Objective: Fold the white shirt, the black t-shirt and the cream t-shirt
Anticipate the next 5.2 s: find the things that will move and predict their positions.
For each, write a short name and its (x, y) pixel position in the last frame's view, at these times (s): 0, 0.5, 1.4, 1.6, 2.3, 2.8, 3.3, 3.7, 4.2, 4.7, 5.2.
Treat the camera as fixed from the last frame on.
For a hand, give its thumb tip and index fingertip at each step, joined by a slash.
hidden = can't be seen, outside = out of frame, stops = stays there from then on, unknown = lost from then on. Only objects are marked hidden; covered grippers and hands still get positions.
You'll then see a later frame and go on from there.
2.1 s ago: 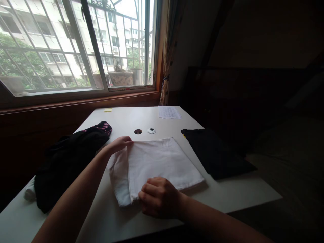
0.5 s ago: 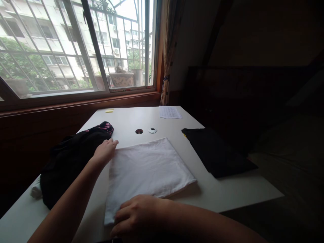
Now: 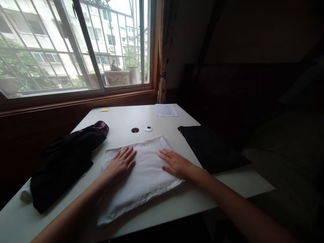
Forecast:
left hand: (135, 162)/(136, 151) (129, 158)/(129, 147) (114, 153)/(111, 146) (107, 149)/(107, 147) (111, 150)/(106, 145) (112, 149)/(107, 152) (110, 149)/(106, 151) (113, 155)/(106, 144) (112, 153)/(107, 147) (109, 155)/(106, 147) (107, 149)/(108, 142)
right hand: (163, 167)/(157, 155) (171, 188)/(161, 174) (154, 143)/(153, 137) (162, 137)/(160, 134) (166, 137)/(163, 135) (164, 139)/(162, 137) (162, 141)/(161, 138) stops

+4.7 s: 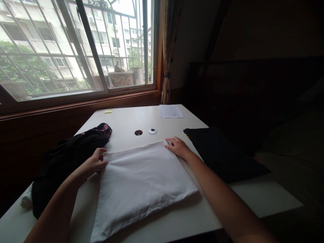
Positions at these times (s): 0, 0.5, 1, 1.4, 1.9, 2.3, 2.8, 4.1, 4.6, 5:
white shirt: (143, 182) (143, 182) (142, 182) (142, 182) (142, 182) (142, 181) (147, 173) (151, 169) (152, 168) (152, 166)
left hand: (111, 160)/(108, 151) (108, 154)/(110, 146) (129, 165)/(129, 153) (121, 159)/(117, 151) (117, 157)/(117, 150) (115, 157)/(114, 150) (118, 159)/(118, 155) (121, 169)/(123, 155) (125, 171)/(126, 156) (128, 171)/(125, 153)
right hand: (166, 146)/(165, 140) (167, 146)/(166, 140) (157, 154)/(152, 148) (164, 147)/(163, 140) (169, 153)/(167, 141) (178, 164)/(168, 144) (174, 144)/(172, 134) (176, 144)/(178, 134) (168, 148)/(170, 137) (166, 147)/(167, 136)

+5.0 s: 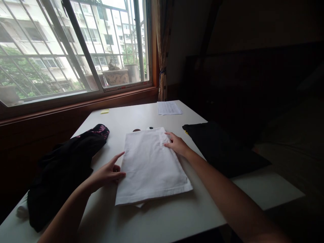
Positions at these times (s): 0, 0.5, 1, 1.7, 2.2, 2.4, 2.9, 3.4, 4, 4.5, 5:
white shirt: (151, 165) (150, 160) (150, 159) (149, 160) (150, 159) (150, 158) (150, 157) (150, 157) (149, 160) stops
left hand: (127, 173)/(123, 154) (126, 171)/(126, 155) (127, 180)/(127, 183) (116, 197)/(126, 189) (119, 192)/(126, 190) (118, 188)/(124, 186) (119, 185)/(122, 182) (118, 181)/(121, 179) (115, 186)/(117, 185) (113, 201)/(119, 207) (148, 172)/(146, 157)
right hand: (165, 145)/(165, 134) (166, 143)/(165, 134) (179, 186)/(171, 174) (190, 181)/(179, 178) (186, 176)/(182, 172) (186, 173)/(183, 169) (187, 173)/(183, 166) (186, 164)/(184, 161) (187, 163)/(184, 161) (192, 189)/(185, 190) (159, 170)/(155, 158)

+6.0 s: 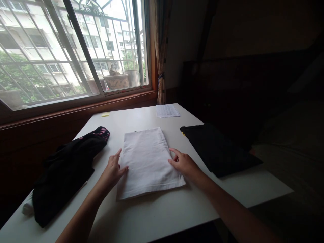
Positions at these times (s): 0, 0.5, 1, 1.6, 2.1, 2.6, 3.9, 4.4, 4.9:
white shirt: (149, 162) (149, 162) (150, 167) (152, 173) (152, 174) (154, 182) (178, 168) (224, 145) (220, 147)
left hand: (127, 165)/(121, 151) (128, 164)/(122, 151) (128, 163)/(124, 152) (129, 163)/(119, 149) (131, 160)/(122, 151) (132, 160)/(121, 149) (154, 157)/(142, 141) (190, 140)/(179, 120) (197, 142)/(185, 133)
right hand: (170, 160)/(169, 150) (170, 162)/(167, 150) (170, 160)/(170, 149) (171, 158)/(174, 145) (170, 156)/(173, 146) (169, 157)/(170, 145) (186, 145)/(185, 130) (226, 122)/(229, 109) (227, 137)/(229, 131)

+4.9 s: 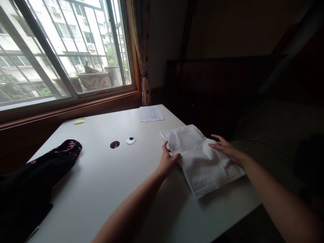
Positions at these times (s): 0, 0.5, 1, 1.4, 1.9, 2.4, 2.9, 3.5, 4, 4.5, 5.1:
black t-shirt with pink print: (28, 192) (28, 192) (28, 192) (28, 192) (28, 192) (28, 192) (28, 192) (28, 192) (28, 192) (28, 192) (2, 214)
left hand: (179, 154)/(167, 142) (182, 152)/(169, 137) (175, 141)/(165, 127) (170, 144)/(163, 132) (195, 169)/(204, 162) (191, 186)/(199, 174) (136, 178)/(145, 169) (121, 171)/(128, 163) (121, 171)/(127, 163) (117, 168)/(122, 160) (58, 171)/(46, 162)
right hand: (209, 144)/(210, 136) (211, 144)/(213, 137) (212, 143)/(212, 138) (212, 144)/(213, 137) (187, 139)/(183, 134) (186, 131)/(185, 128) (174, 137)/(173, 133) (165, 148)/(164, 138) (158, 156)/(159, 147) (144, 178)/(143, 162) (144, 176)/(141, 164)

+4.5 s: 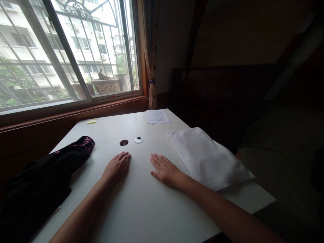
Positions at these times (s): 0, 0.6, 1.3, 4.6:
black t-shirt with pink print: (39, 185) (24, 197) (54, 182) (138, 171)
cream t-shirt: hidden outside outside (37, 182)
left hand: (127, 162)/(131, 156) (77, 161)/(68, 152) (94, 155)/(97, 144) (38, 176)/(37, 170)
right hand: (152, 172)/(151, 158) (152, 170)/(148, 160) (152, 170)/(148, 160) (159, 166)/(158, 168)

